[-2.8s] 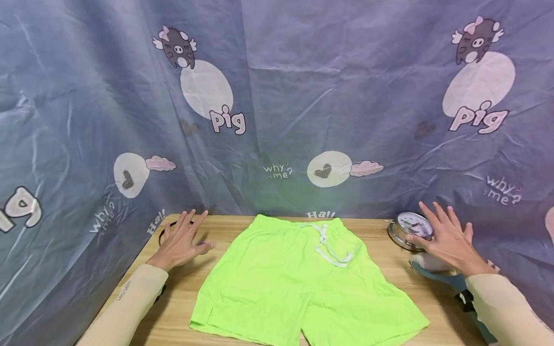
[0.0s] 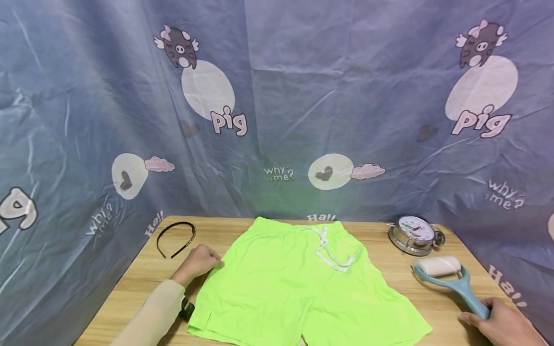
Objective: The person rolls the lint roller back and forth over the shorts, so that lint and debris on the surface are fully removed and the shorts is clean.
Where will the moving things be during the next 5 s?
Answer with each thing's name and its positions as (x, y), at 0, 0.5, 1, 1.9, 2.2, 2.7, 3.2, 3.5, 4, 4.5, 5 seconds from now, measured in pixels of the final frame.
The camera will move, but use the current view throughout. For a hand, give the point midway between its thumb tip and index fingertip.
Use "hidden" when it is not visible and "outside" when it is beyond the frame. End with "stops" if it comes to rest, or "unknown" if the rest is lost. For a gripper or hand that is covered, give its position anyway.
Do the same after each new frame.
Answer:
lint roller with blue handle: hidden hidden (463, 278) (337, 213) (298, 215) (260, 224) (262, 230) (263, 230) (266, 229) (269, 228) (276, 228)
left hand: (224, 270) (228, 263) (229, 255) (231, 247) stops

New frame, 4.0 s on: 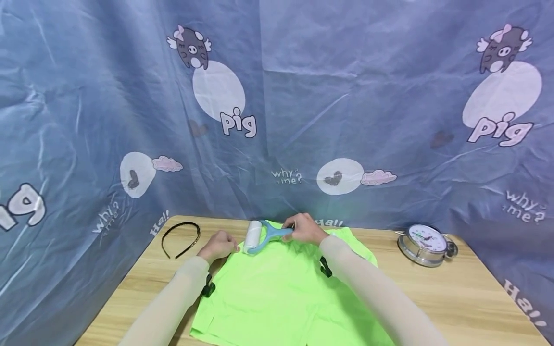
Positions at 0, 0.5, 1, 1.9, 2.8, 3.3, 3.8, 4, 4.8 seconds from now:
lint roller with blue handle: (272, 233) (275, 232) (282, 232) (300, 233) (309, 235) (314, 235) (319, 235) (320, 235) (331, 237)
right hand: (287, 239) (290, 238) (297, 238) (316, 240) (327, 243) (332, 244) (337, 244) (339, 245) (349, 245)

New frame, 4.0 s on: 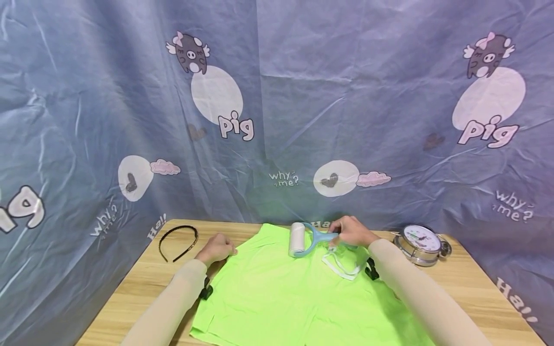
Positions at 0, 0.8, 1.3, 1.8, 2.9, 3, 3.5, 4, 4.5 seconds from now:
lint roller with blue handle: (318, 236) (328, 238) (333, 237) (339, 238) (354, 238) (355, 238) (362, 238) (367, 239) (370, 240)
right hand: (336, 245) (346, 246) (350, 245) (357, 245) (373, 246) (374, 246) (382, 247) (387, 248) (392, 249)

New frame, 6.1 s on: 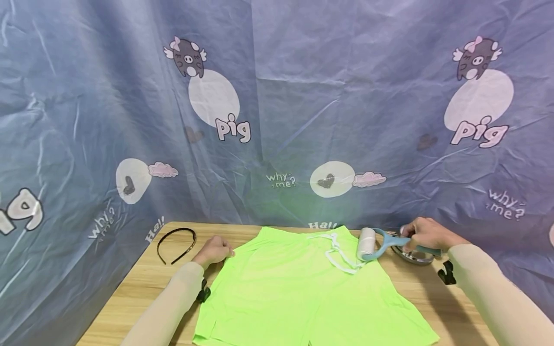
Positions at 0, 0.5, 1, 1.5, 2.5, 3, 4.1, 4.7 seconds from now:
lint roller with blue handle: (390, 241) (399, 243) (393, 239) (358, 223) (246, 260) (243, 265) (248, 269) (259, 270)
left hand: (233, 256) (233, 256) (233, 257) (226, 275) (215, 292) stops
right hand: (413, 251) (423, 254) (414, 248) (378, 231) (261, 267) (257, 272) (262, 277) (274, 278)

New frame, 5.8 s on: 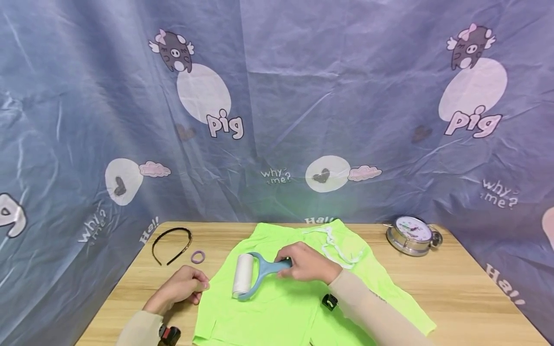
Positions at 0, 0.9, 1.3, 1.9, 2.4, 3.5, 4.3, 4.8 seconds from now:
lint roller with blue handle: (266, 267) (284, 268) (291, 268) (303, 268) (317, 269) (335, 271) (345, 272) (359, 272)
right hand: (282, 275) (300, 276) (307, 276) (321, 276) (334, 278) (353, 280) (364, 280) (378, 280)

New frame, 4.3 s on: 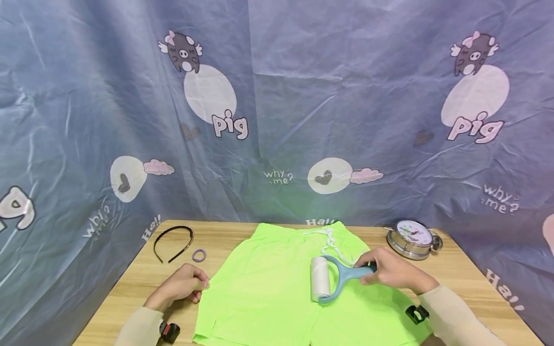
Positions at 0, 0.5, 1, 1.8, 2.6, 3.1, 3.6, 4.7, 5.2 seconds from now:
lint roller with blue handle: (346, 273) (359, 273) (373, 275) (393, 278) (408, 281) (426, 285) (440, 290) (354, 257) (262, 281)
left hand: (211, 291) (212, 290) (211, 291) (211, 290) (211, 289) (211, 290) (210, 290) (209, 307) (207, 318)
right hand: (365, 281) (379, 282) (394, 285) (416, 289) (432, 292) (451, 297) (468, 301) (373, 266) (280, 289)

